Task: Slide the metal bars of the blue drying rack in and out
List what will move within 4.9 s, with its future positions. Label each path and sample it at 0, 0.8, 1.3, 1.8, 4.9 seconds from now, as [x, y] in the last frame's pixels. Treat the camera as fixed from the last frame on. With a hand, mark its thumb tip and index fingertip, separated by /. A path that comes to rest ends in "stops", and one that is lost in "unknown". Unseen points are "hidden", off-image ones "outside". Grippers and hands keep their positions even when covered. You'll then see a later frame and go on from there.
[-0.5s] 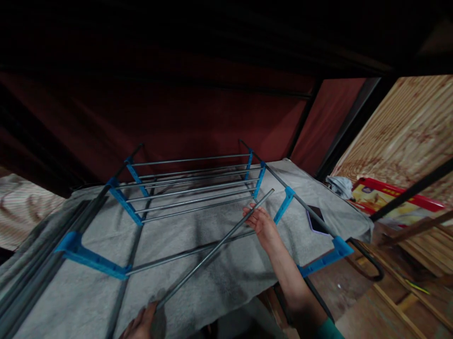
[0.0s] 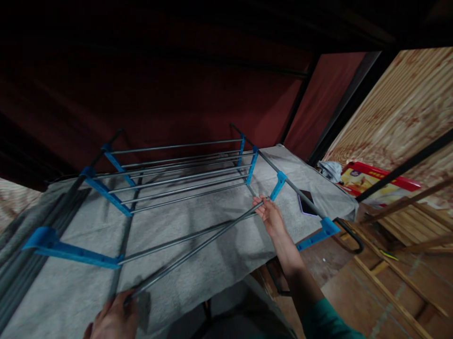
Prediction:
gray metal bar: [202, 246] [191, 255] [184, 261] [181, 261] [218, 250]
left hand: [131, 298]/[135, 293] [118, 291]/[119, 290] unknown
right hand: [262, 198]/[262, 199] [262, 216]/[264, 218] [261, 222]/[263, 222] [261, 222]/[264, 224] unknown

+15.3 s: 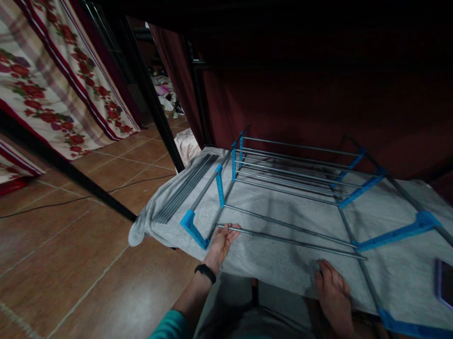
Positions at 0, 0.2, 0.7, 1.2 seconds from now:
gray metal bar: [287, 240] [288, 242] [279, 238] [273, 235]

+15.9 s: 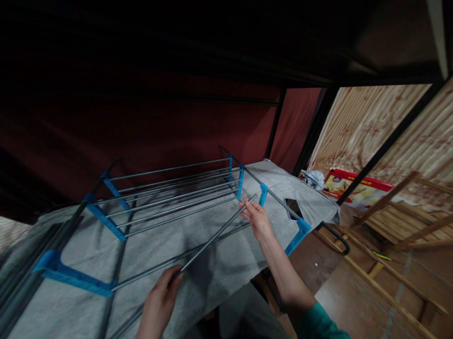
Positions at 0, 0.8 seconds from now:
right hand: [243, 200]/[245, 201] [251, 206]/[252, 208]

